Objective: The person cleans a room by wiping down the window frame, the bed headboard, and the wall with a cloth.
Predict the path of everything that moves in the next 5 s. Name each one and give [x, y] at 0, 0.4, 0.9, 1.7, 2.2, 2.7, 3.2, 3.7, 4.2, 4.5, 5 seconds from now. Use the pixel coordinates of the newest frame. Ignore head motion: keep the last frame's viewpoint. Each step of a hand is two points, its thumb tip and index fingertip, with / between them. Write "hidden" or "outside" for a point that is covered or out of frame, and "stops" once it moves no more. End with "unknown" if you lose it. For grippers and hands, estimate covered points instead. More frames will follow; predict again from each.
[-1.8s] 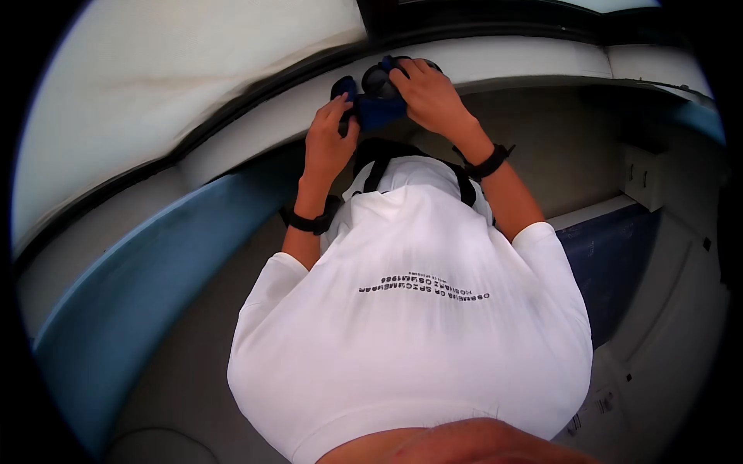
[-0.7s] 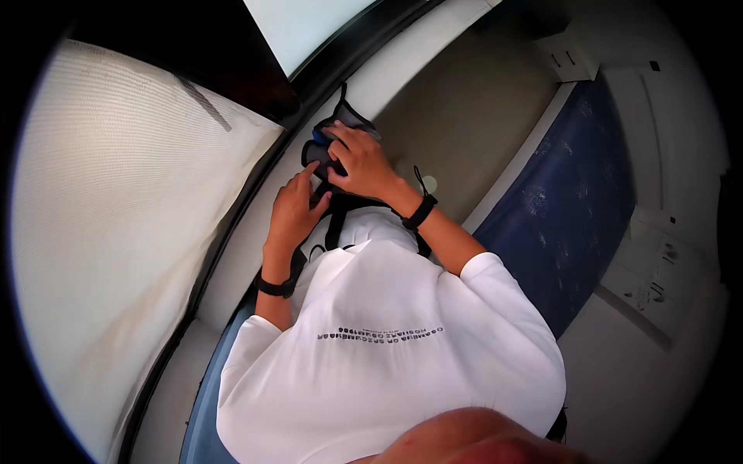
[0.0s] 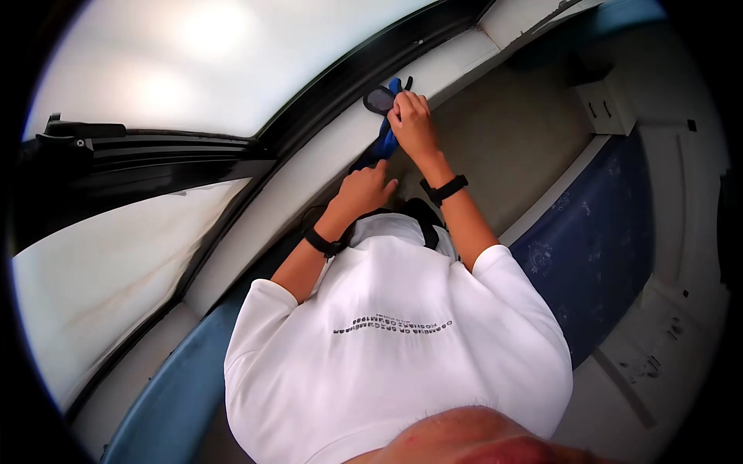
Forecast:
blue and gray cleaning cloth: [385, 116] [433, 89] [424, 112] [462, 55] [463, 63] [464, 71] [456, 65] [528, 86] [574, 29] [544, 17] [540, 13]
left hand: [396, 180]/[388, 165] [425, 101]/[444, 116] [429, 119]/[417, 124] [459, 51]/[455, 33] [461, 58]/[458, 45] [464, 65]/[452, 60] [476, 94]/[443, 62] [526, 74]/[513, 81] [556, 35]/[550, 16] [539, 32]/[529, 11] [543, 35]/[539, 14]
right hand: [393, 105]/[399, 104] [449, 61]/[454, 63] [439, 91]/[443, 89] [472, 66]/[473, 60] [471, 75]/[471, 69] [474, 77]/[473, 68] [467, 73]/[466, 62] [532, 92]/[529, 73] [576, 33]/[579, 23] [542, 24]/[542, 13] [544, 13]/[543, 10]

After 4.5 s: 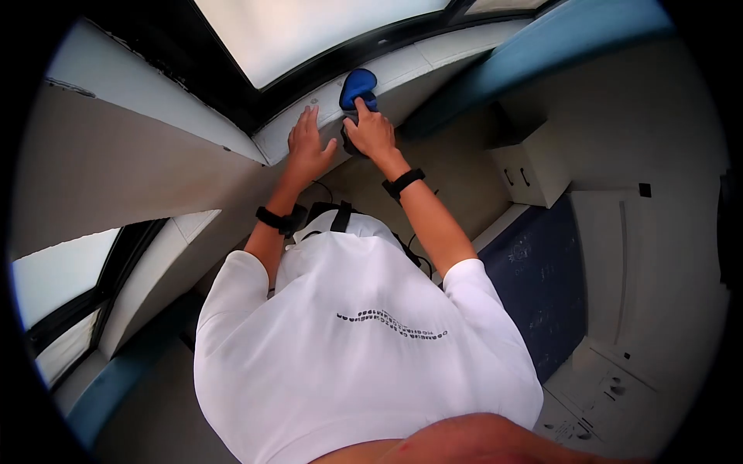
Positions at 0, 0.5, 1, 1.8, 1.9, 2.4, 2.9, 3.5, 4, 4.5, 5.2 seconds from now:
blue and gray cleaning cloth: [356, 102] [352, 95] [356, 92] [342, 111] [343, 111] [412, 68] [371, 88] [323, 120] [457, 42] [496, 37] [494, 41]
left hand: [331, 136]/[316, 105] [331, 143]/[326, 108] [371, 114]/[361, 94] [344, 134]/[322, 114] [346, 133]/[324, 110] [413, 84]/[403, 67] [379, 109]/[362, 91] [340, 135]/[310, 119] [458, 57]/[449, 48] [459, 55]/[456, 41] [449, 61]/[449, 57]
right hand: [345, 117]/[357, 95] [356, 96]/[363, 87] [373, 107]/[366, 84] [343, 123]/[332, 114] [347, 119]/[337, 111] [426, 76]/[423, 68] [382, 96]/[376, 86] [336, 127]/[324, 117] [464, 46]/[462, 35] [507, 44]/[506, 35] [502, 46]/[503, 36]

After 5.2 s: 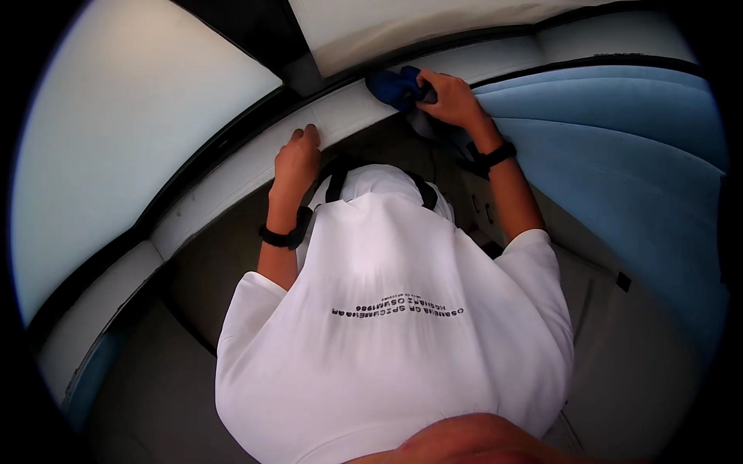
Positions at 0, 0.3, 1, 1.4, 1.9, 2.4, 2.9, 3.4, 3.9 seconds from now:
blue and gray cleaning cloth: [404, 93] [442, 77] [376, 110] [393, 100] [413, 99] [428, 101] [423, 80] [430, 75] [416, 75]
left hand: [310, 145]/[313, 137] [315, 138]/[314, 135] [368, 135]/[374, 98] [379, 111]/[397, 85] [402, 101]/[409, 70] [412, 80]/[421, 58] [399, 109]/[407, 85] [415, 85]/[420, 71] [404, 95]/[406, 73]
right hand: [419, 99]/[423, 81] [440, 79]/[454, 72] [378, 115]/[381, 96] [400, 111]/[402, 90] [420, 125]/[432, 114] [441, 105]/[439, 101] [435, 65]/[447, 56] [448, 69]/[454, 63] [423, 100]/[416, 77]

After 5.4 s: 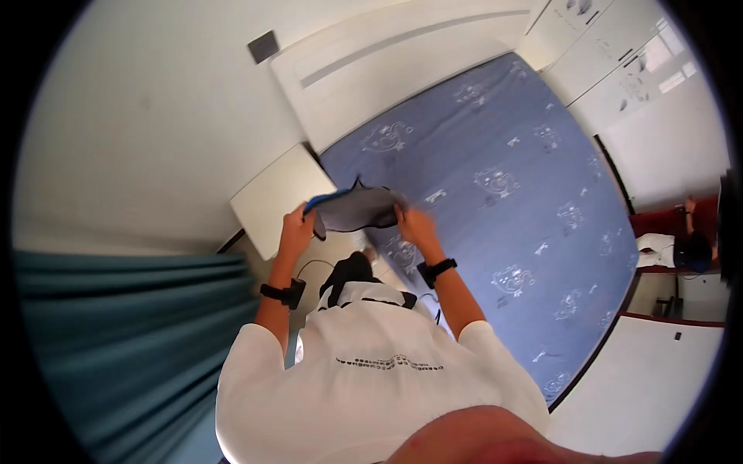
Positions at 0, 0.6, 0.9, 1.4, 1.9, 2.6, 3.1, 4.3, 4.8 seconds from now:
blue and gray cleaning cloth: [354, 209] [400, 101] [412, 46] [379, 28] [399, 20] [353, 37] [312, 65] [399, 22] [450, 11]
left hand: [316, 207]/[316, 206] [368, 132]/[355, 134] [300, 106]/[294, 106] [284, 67]/[271, 84] [287, 64]/[282, 84] [285, 72]/[287, 83] [286, 79]/[286, 81] [349, 29]/[353, 27] [354, 29]/[358, 26]
right hand: [396, 207]/[402, 204] [404, 108]/[395, 110] [398, 62]/[400, 56] [376, 24]/[370, 18] [388, 22]/[391, 14] [344, 47]/[341, 33] [314, 62]/[312, 54] [400, 24]/[393, 11] [445, 12]/[449, 1]

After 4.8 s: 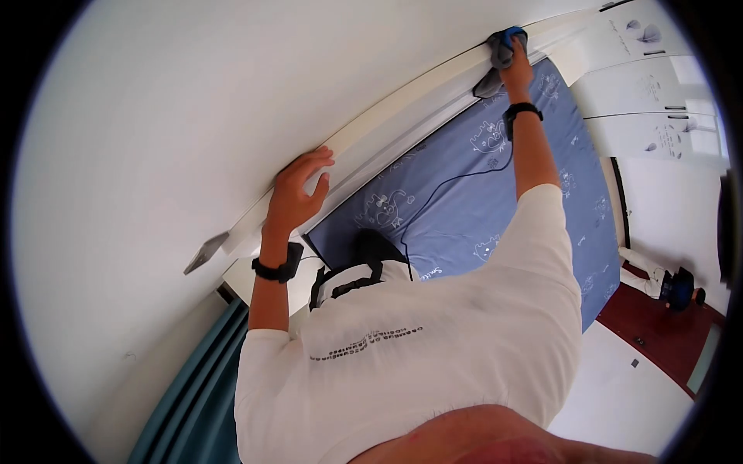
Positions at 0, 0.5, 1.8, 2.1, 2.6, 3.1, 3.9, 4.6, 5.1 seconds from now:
blue and gray cleaning cloth: [504, 56] [528, 40] [336, 146] [340, 148] [488, 58] [536, 42] [398, 123] [411, 124] [373, 141]
left hand: [326, 166]/[333, 156] [329, 163]/[338, 154] [292, 245]/[277, 223] [305, 216]/[312, 198] [372, 133]/[389, 124] [372, 130]/[392, 119] [366, 150]/[380, 136] [322, 165]/[333, 155] [318, 168]/[325, 159]
right hand: [494, 52]/[507, 35] [530, 40]/[530, 36] [314, 161]/[327, 134] [315, 167]/[319, 138] [467, 66]/[492, 36] [548, 33]/[543, 24] [378, 144]/[395, 105] [391, 115]/[416, 104] [353, 144]/[358, 132]

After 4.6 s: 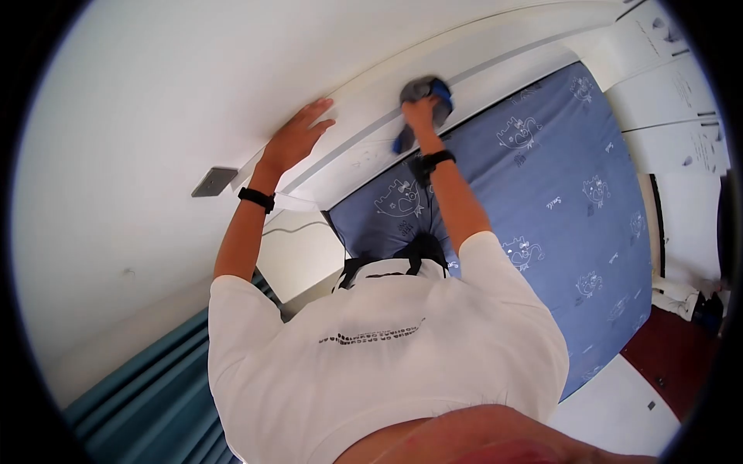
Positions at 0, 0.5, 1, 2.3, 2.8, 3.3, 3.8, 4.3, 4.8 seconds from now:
blue and gray cleaning cloth: [423, 104] [381, 117] [321, 146] [307, 157] [286, 184] [264, 182] [261, 177] [276, 188] [286, 189]
left hand: [321, 126]/[332, 118] [318, 129]/[325, 121] [307, 168]/[310, 154] [302, 183]/[305, 181] [279, 196]/[278, 201] [271, 193]/[255, 189] [251, 189]/[258, 178] [276, 201]/[275, 194] [287, 205]/[287, 199]
right hand: [401, 94]/[429, 87] [362, 118]/[369, 109] [316, 151]/[321, 137] [322, 156]/[317, 143] [284, 191]/[283, 181] [252, 176]/[256, 174] [261, 168]/[267, 173] [270, 185]/[277, 173] [287, 193]/[290, 184]

